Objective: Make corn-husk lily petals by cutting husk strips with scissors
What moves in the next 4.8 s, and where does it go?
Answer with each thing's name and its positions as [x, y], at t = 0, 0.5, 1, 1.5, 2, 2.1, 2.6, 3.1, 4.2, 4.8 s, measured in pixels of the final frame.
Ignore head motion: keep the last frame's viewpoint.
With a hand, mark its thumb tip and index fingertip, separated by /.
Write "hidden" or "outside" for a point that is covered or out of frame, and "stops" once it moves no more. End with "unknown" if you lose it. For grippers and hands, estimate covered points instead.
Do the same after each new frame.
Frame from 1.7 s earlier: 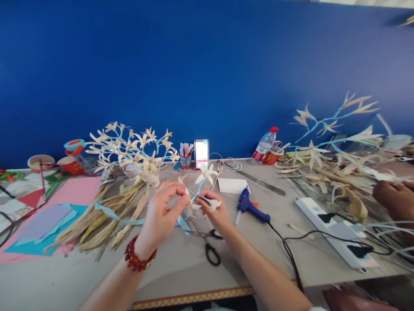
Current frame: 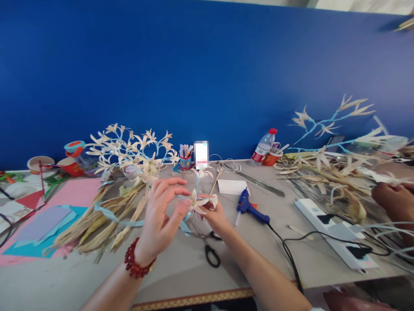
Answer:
corn-husk lily sprig with blue stem: [196, 195] [196, 195] [196, 195] [196, 196] [196, 196] [196, 195] [200, 198] [192, 202] [184, 199] [186, 204]
left hand: [186, 200]/[191, 198] [193, 204]/[195, 199] [192, 201]/[192, 197] [183, 199]/[186, 203] [177, 196]/[181, 197] [168, 198]/[173, 197] [187, 213]/[189, 207] [187, 215]/[190, 213] [181, 217]/[183, 215] [183, 219]/[186, 218]
right hand: [194, 206]/[193, 203] [194, 206]/[194, 205] [195, 206]/[193, 205] [195, 206]/[194, 205] [194, 206]/[194, 204] [195, 205]/[195, 204] [197, 205]/[197, 206] [197, 207]/[196, 202] [222, 206]/[223, 221] [200, 213]/[198, 215]

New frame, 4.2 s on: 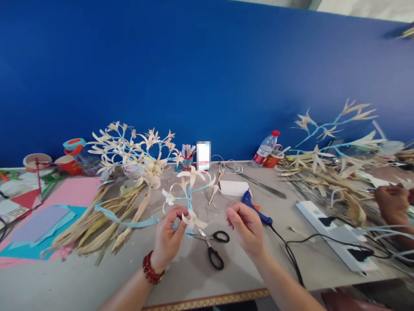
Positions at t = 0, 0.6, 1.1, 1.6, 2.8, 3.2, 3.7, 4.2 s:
corn-husk lily sprig with blue stem: [189, 200] [192, 206] [191, 211] [188, 213] [235, 196] [240, 190] [246, 184] [241, 178]
bundle of dried corn husk strips: [102, 223] [102, 223] [102, 223] [102, 223] [102, 223] [102, 223] [91, 223] [85, 225]
left hand: [186, 218]/[188, 217] [189, 221]/[191, 220] [188, 222]/[190, 222] [185, 228]/[186, 226] [162, 203]/[164, 201] [144, 187]/[141, 182] [149, 218]/[148, 220] [175, 203]/[176, 203]
right hand: [230, 208]/[230, 223] [206, 215]/[204, 217] [222, 208]/[220, 210] [189, 239]/[187, 245] [216, 205]/[216, 204] [216, 199]/[216, 200] [222, 194]/[222, 196] [220, 190]/[221, 194]

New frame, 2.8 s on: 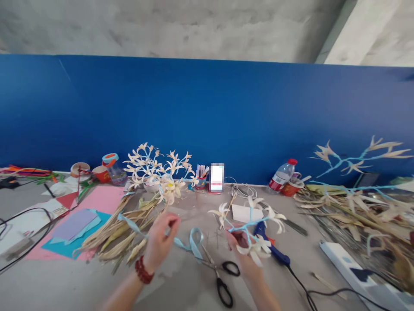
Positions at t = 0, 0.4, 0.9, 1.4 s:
corn-husk lily sprig with blue stem: [248, 226] [252, 221] [259, 215] [254, 208]
left hand: [177, 223]/[179, 221] [161, 203]/[159, 198] [163, 234]/[162, 236] [189, 224]/[189, 224]
right hand: [228, 232]/[228, 231] [228, 226]/[228, 227] [235, 223]/[234, 224] [232, 218]/[233, 222]

